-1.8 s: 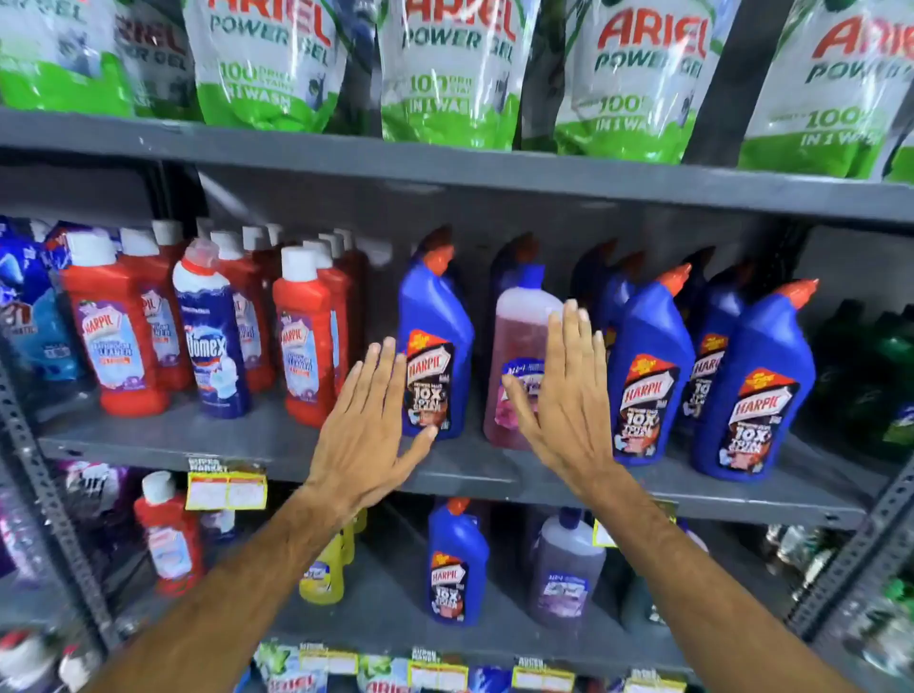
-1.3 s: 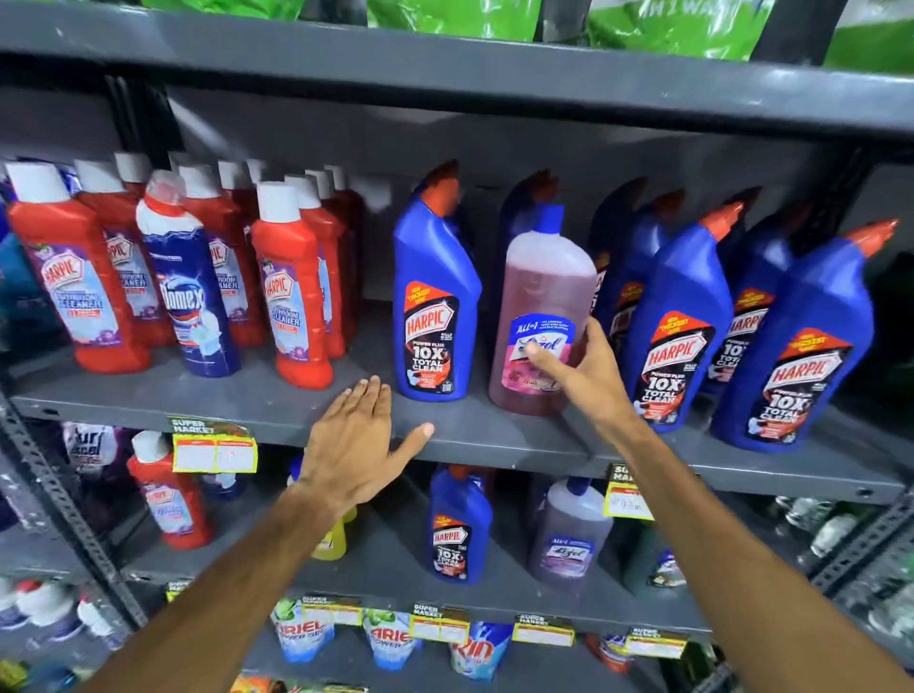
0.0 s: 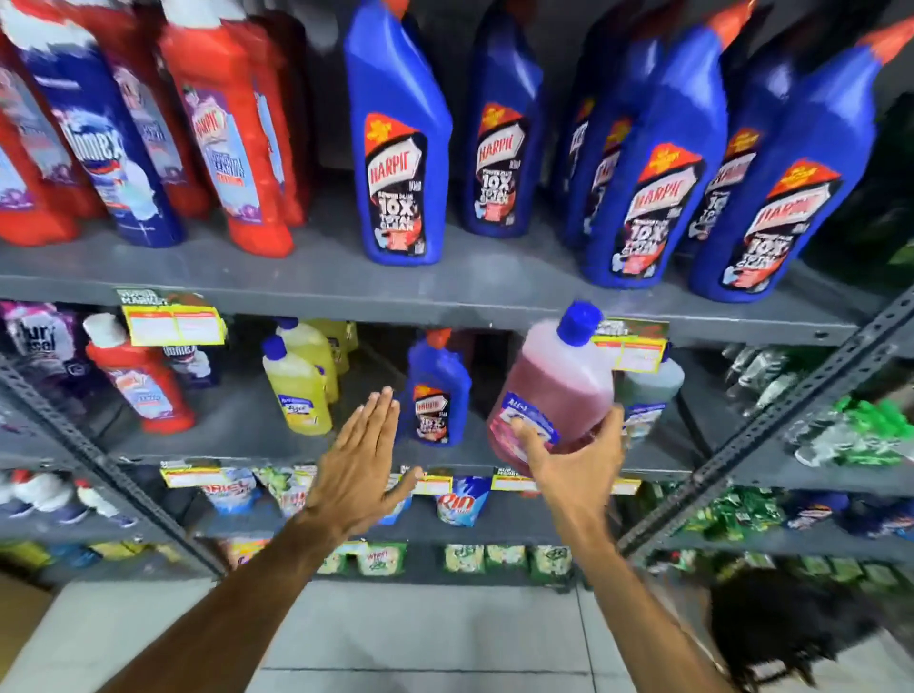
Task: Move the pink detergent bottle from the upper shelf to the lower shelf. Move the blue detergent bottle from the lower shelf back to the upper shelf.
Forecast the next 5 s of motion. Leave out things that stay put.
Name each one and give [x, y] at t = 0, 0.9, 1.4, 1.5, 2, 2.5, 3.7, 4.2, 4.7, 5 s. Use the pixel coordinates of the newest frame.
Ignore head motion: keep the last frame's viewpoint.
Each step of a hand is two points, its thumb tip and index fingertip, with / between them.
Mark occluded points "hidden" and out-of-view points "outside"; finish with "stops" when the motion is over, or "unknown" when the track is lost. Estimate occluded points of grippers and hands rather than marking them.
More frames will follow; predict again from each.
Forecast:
pink Lizol bottle: [554, 389] [496, 397] stops
blue Harpic bottle: [436, 391] [436, 391] [432, 380] [429, 381] [428, 397] [440, 361] [503, 171] [508, 177] stops
left hand: [416, 467]/[390, 404] [416, 461]/[383, 416] [417, 458]/[384, 416] [416, 459]/[384, 418] [409, 461]/[378, 418] [400, 437]/[358, 358] [408, 284]/[347, 235] stops
right hand: [514, 423]/[576, 406] [471, 418]/[515, 411] [419, 384]/[459, 341] [415, 381]/[450, 340] [413, 403]/[438, 373] [413, 365]/[450, 308] [482, 130]/[524, 67] [479, 264]/[506, 214] [481, 262]/[510, 214] [482, 261]/[540, 206]

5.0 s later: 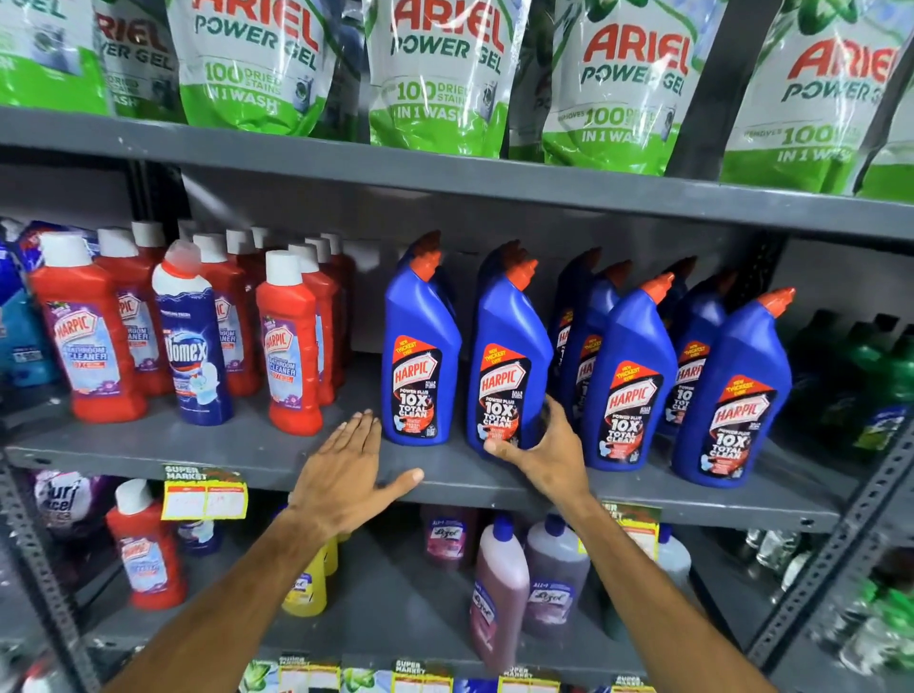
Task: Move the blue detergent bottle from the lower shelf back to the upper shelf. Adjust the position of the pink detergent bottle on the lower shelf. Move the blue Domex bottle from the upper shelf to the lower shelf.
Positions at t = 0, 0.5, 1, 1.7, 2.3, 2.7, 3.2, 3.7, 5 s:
pink Lizol bottle: [498, 593] [498, 593] [501, 583] [443, 556] [451, 557] stops
blue Domex bottle: [191, 339] [191, 339] [191, 339] [191, 339] [191, 339] [191, 339] [191, 339] [191, 339] [67, 372]
left hand: [417, 469]/[371, 414] [419, 640]/[404, 555] [409, 659]/[379, 593] [414, 650]/[383, 590] [413, 651]/[383, 590] [412, 650]/[382, 589] [347, 638]/[308, 571] [135, 540]/[61, 473] [45, 540]/[10, 474]
right hand: [484, 447]/[533, 398] [513, 571]/[517, 562] [476, 628]/[510, 605] [429, 607]/[454, 577] [440, 608]/[460, 578] [437, 611]/[469, 571] [395, 573]/[414, 543] [190, 466]/[207, 426] [83, 427]/[122, 390]

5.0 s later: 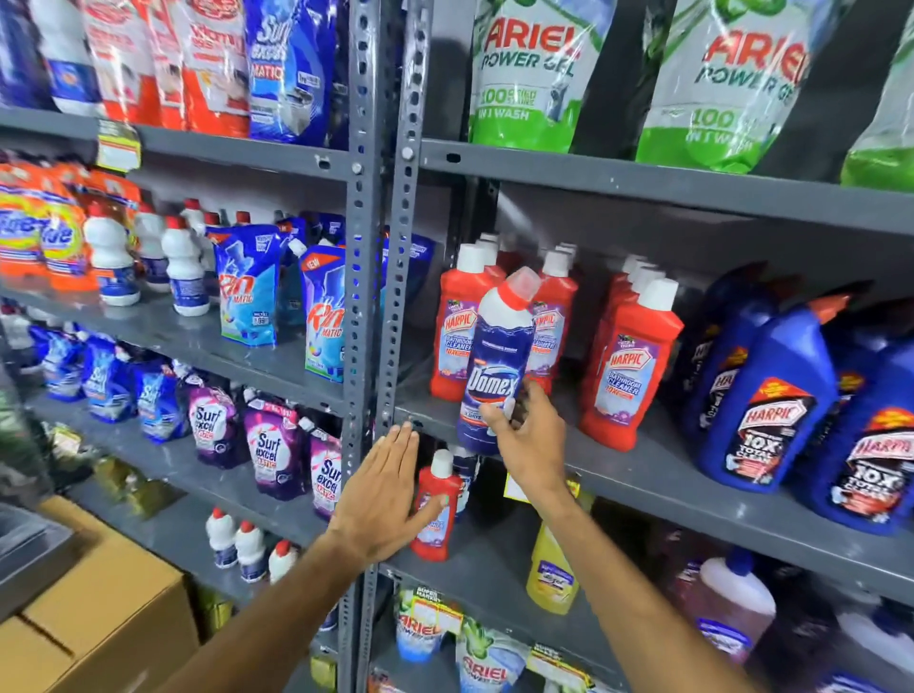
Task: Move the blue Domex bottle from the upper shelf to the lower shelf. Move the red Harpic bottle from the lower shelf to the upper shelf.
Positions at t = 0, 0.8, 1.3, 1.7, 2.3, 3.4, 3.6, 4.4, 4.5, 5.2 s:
blue Domex bottle: [497, 364] [475, 530] [489, 507] stops
red Harpic bottle: [436, 507] [436, 507] [436, 507] [436, 507] [437, 505] [513, 352] [515, 346] [524, 346] [524, 346] [539, 361]
left hand: [447, 493]/[410, 431] [442, 590]/[407, 542] [440, 576]/[402, 543] [441, 574]/[401, 541] [439, 574]/[401, 543] [469, 427]/[437, 383] [471, 422]/[435, 385] [471, 426]/[430, 393] [470, 426]/[430, 393] [467, 434]/[428, 395]
right hand: [483, 409]/[504, 383] [470, 567]/[481, 547] [480, 536]/[495, 521] [482, 533]/[497, 510] [429, 535]/[443, 519] [503, 392]/[525, 373] [503, 377]/[526, 358] [503, 406]/[526, 380] [504, 405]/[526, 380] [514, 409]/[551, 376]

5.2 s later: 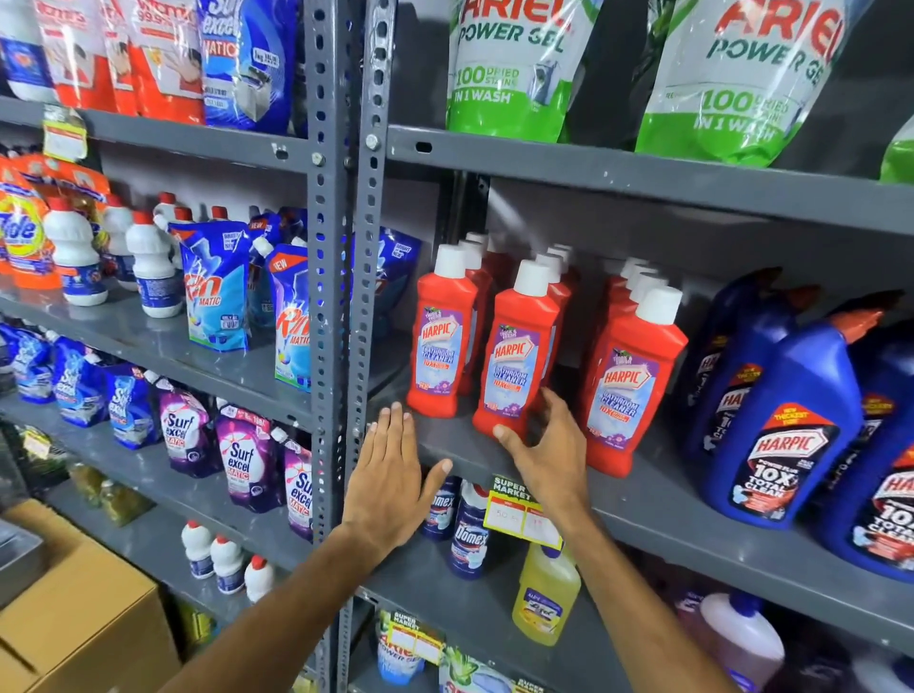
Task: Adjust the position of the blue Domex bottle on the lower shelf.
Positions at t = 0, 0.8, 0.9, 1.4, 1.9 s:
blue Domex bottle: [470, 530] [470, 530] [470, 530] [431, 523] [420, 516]
left hand: [443, 457]/[403, 411] [421, 600]/[392, 561] [415, 600]/[384, 560] stops
right hand: [496, 429]/[539, 392] [463, 582]/[496, 554] [457, 574]/[486, 548] [416, 574]/[436, 550] [405, 565]/[427, 541]

